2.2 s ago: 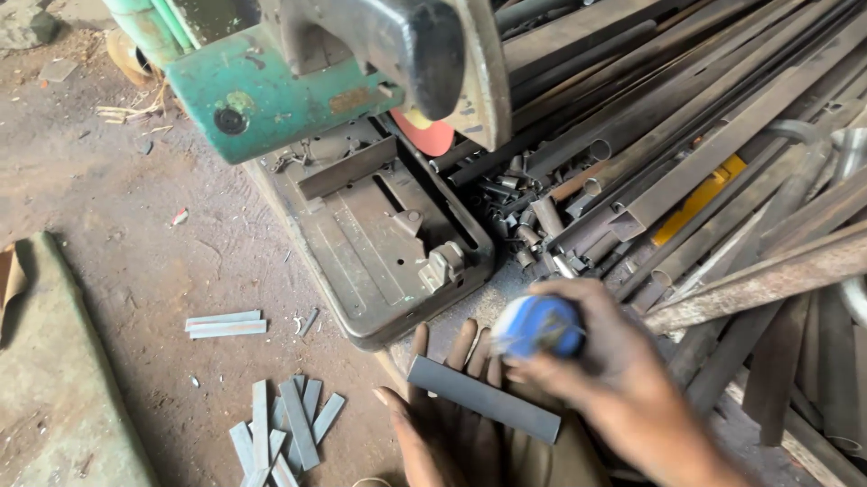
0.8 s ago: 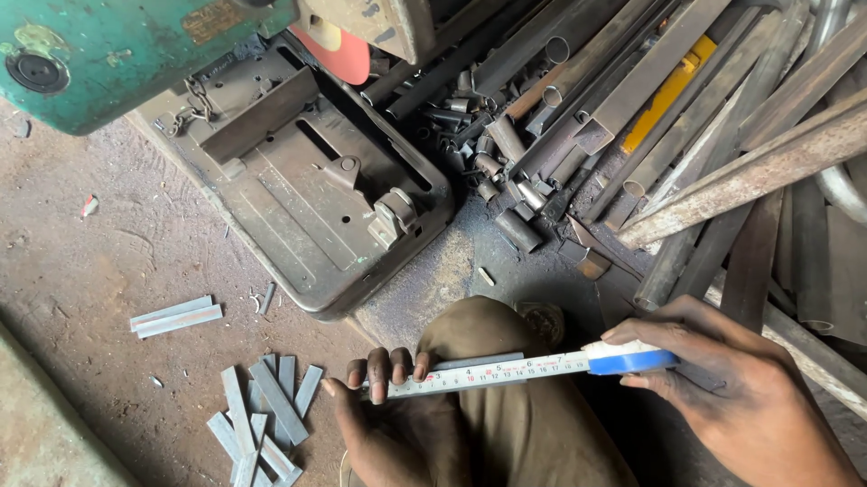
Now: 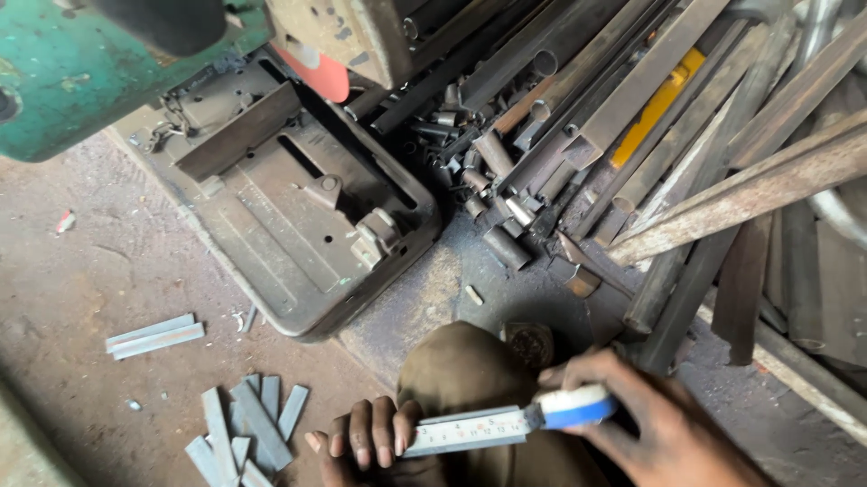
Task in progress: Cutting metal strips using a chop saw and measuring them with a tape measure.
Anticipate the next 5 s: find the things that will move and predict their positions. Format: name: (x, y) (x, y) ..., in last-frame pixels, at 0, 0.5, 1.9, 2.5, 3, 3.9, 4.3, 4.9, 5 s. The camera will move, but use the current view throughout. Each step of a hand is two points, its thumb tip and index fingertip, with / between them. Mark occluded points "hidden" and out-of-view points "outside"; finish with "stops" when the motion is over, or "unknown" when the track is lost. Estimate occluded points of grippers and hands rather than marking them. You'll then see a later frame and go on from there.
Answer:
blue and white tape measure: (574, 407) (560, 406) (533, 409) (515, 417) (510, 417) (535, 401) (522, 401) (468, 372) (513, 337)
flat grey metal strip: (440, 433) (441, 427) (434, 419) (420, 424) (421, 425) (432, 428) (408, 421) (454, 404) (421, 385)
small white chalk piece: (474, 294) (474, 294) (502, 388) (488, 394) (487, 387) (500, 348) (440, 325) (423, 259) (473, 242)
left hand: (306, 432)/(338, 446) (294, 436)/(340, 451) (306, 423)/(336, 440) (299, 429)/(332, 448) (298, 432)/(329, 448) (301, 439)/(336, 448) (301, 421)/(339, 404) (392, 393)/(406, 369) (345, 391)/(364, 371)
right hand: (568, 425)/(553, 383) (501, 293)/(500, 285) (545, 429)/(506, 389) (548, 438)/(493, 395) (530, 422)/(497, 384) (525, 355)/(510, 327) (477, 346)/(461, 299) (454, 280)/(438, 240) (492, 263)/(482, 232)

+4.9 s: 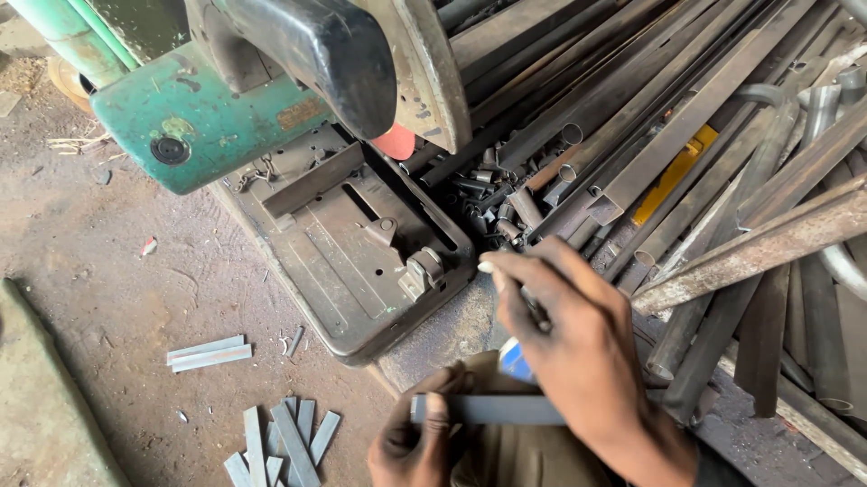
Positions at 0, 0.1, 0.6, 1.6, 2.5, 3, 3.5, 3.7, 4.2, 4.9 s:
blue and white tape measure: (516, 360) (546, 346) (549, 340) (552, 332) stops
flat grey metal strip: (488, 409) (460, 390) (303, 261) hidden hidden hidden hidden hidden hidden hidden
small white chalk piece: (486, 268) (516, 263) (516, 292) (515, 333) stops
chop saw head with green motor and black handle: (298, 74) (298, 74) (298, 74) (298, 74) (289, 85) (307, 102) (310, 105) (314, 105) (307, 104) (306, 103)
left hand: (436, 393)/(445, 376) (395, 387)/(409, 375) (272, 263)/(268, 259) (320, 198)/(315, 179) (316, 189)/(314, 174) (327, 187)/(321, 178) stops
right hand: (505, 289)/(495, 256) (529, 284)/(522, 258) (526, 340)/(514, 337) unknown

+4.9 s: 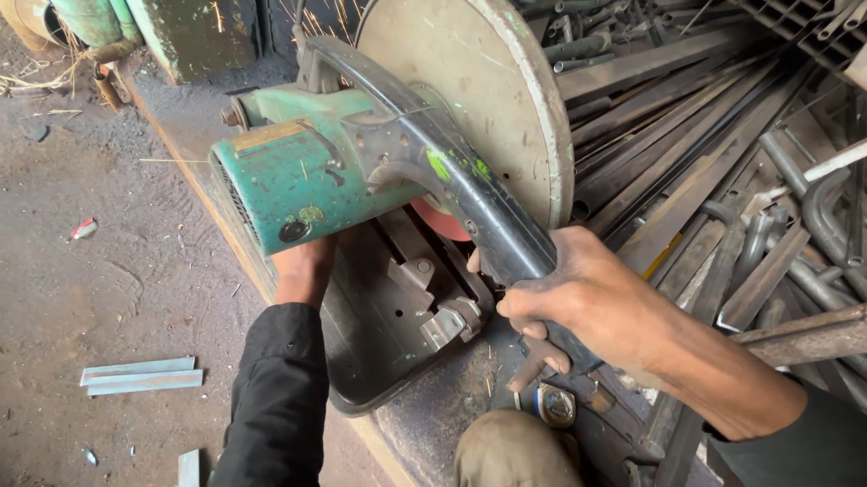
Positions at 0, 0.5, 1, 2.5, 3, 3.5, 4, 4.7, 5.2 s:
chop saw head with green motor and black handle: (406, 161) (405, 167) (407, 174) (404, 184) (402, 187) (398, 188) (405, 197) (397, 120) (395, 110)
left hand: (335, 206)/(323, 193) (337, 206)/(326, 189) (340, 201)/(326, 179) (346, 201)/(329, 169) (365, 267)/(356, 237) (363, 293)/(359, 264) (345, 215)/(345, 186) (335, 247)/(334, 226) (311, 289)/(315, 265)
right hand: (504, 309)/(474, 274) (502, 310)/(478, 279) (503, 316)/(495, 297) (493, 326)/(476, 301) (489, 329)/(455, 285) (484, 327)/(455, 290) (480, 325)/(462, 289) (493, 228)/(521, 253) (523, 245)/(510, 252)

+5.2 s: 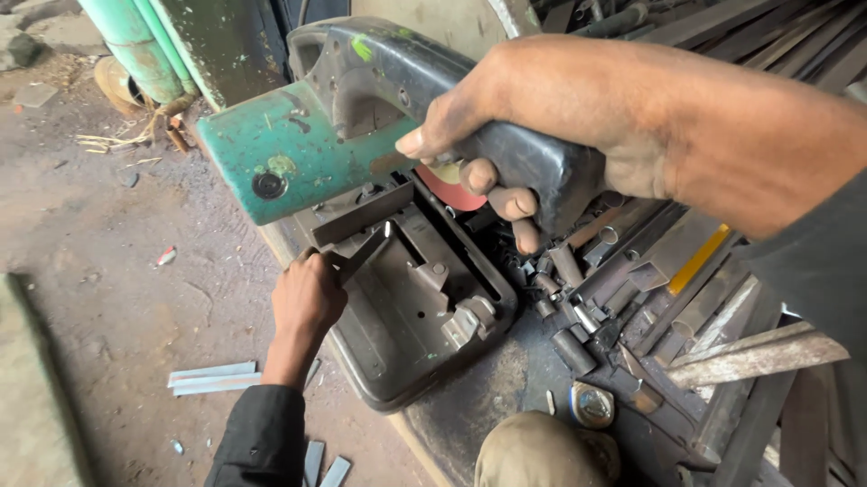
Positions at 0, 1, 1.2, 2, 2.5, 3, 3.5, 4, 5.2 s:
flat grey metal strip: (358, 258) (488, 290) (488, 288) (506, 267) (510, 270) (560, 318) (548, 282) (507, 265) (446, 295)
chop saw head with green motor and black handle: (386, 101) (423, 121) (426, 120) (418, 122) (422, 119) (408, 126) (417, 126) (422, 120) (411, 131)
left hand: (332, 276)/(336, 254) (494, 280)/(479, 274) (491, 268)/(477, 265) (495, 265)/(495, 251) (512, 277)/(513, 258) (564, 347)/(544, 352) (537, 289)/(547, 301) (518, 264)/(499, 243) (405, 270)/(454, 274)
right hand: (415, 155)/(423, 174) (434, 158)/(419, 176) (436, 159)/(423, 177) (427, 159)/(426, 177) (439, 159)/(444, 181) (410, 163)/(407, 181) (430, 162)/(427, 177) (443, 167)/(447, 185) (442, 172)/(438, 174)

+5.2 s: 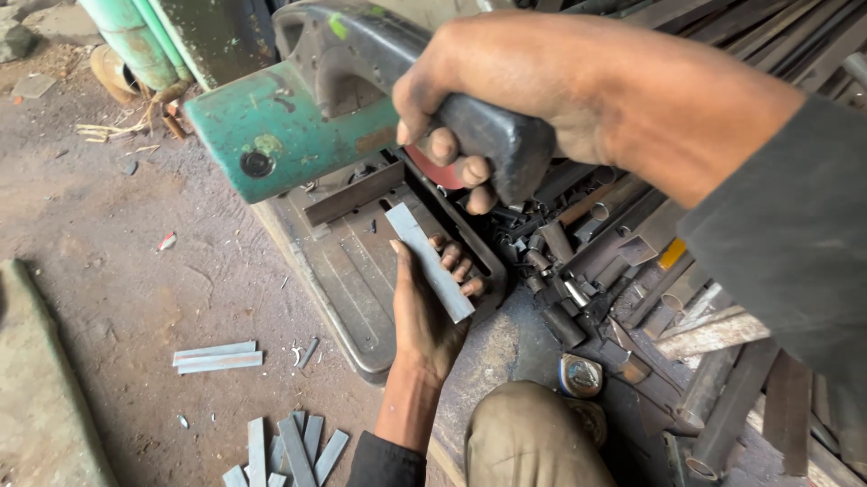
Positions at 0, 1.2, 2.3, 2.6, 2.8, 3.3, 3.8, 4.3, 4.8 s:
blue and white tape measure: (580, 376) (580, 376) (563, 368) (594, 369) (621, 377) (422, 416) outside (642, 462) (631, 473)
flat grey metal strip: (429, 262) (221, 339) stops
flat grey metal strip: (297, 452) (307, 425) (468, 330) (499, 395) (489, 429) (486, 439) (483, 448) (488, 441) (500, 473)
chop saw head with green motor and black handle: (373, 84) (392, 78) (396, 95) stops
left hand: (391, 240)/(439, 243) (321, 425)/(274, 454) (420, 294)/(428, 282) (412, 348)/(454, 328) (397, 400)/(442, 361) (357, 426)/(422, 377) (394, 431)/(410, 419) (389, 427)/(403, 430) (382, 464)/(399, 463)
right hand: (405, 125)/(406, 131) (540, 47)/(537, 66) (549, 379)/(556, 340) (606, 369)/(601, 349) (641, 345)/(601, 358) (410, 459)/(409, 382) outside/(635, 472) outside/(623, 446) outside/(586, 432)

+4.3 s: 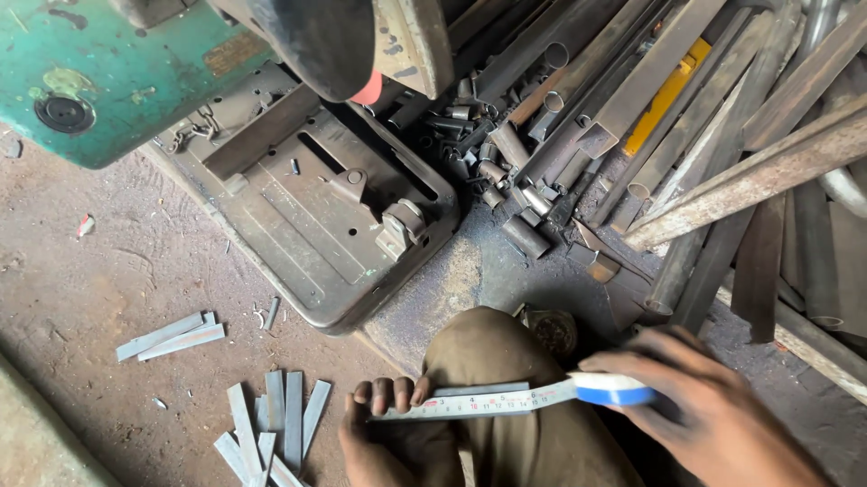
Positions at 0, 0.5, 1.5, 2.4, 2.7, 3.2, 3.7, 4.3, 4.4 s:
blue and white tape measure: (612, 390) (599, 405) (567, 388) (535, 403) (525, 408) (542, 401) (559, 389) (557, 376) (558, 375)
flat grey metal strip: (454, 395) (477, 418) (449, 405) (443, 406) (433, 410) (432, 407) (438, 403) stops
small white chalk piece: hidden hidden hidden (504, 389) (499, 395) (501, 368) (624, 362) hidden hidden
left hand: (347, 401)/(362, 402) (354, 434)/(367, 432) (333, 439)/(351, 428) (335, 434)/(355, 427) (331, 436)/(355, 430) (330, 440)/(351, 435) (329, 429)/(356, 428) stops
right hand: (619, 427)/(592, 377) (578, 435)/(547, 374) (524, 301)/(504, 279) (526, 416)/(507, 390) (531, 426)/(498, 401) (520, 387)/(503, 365) (606, 410)/(571, 346) (574, 409)/(549, 361) (579, 407)/(550, 356)

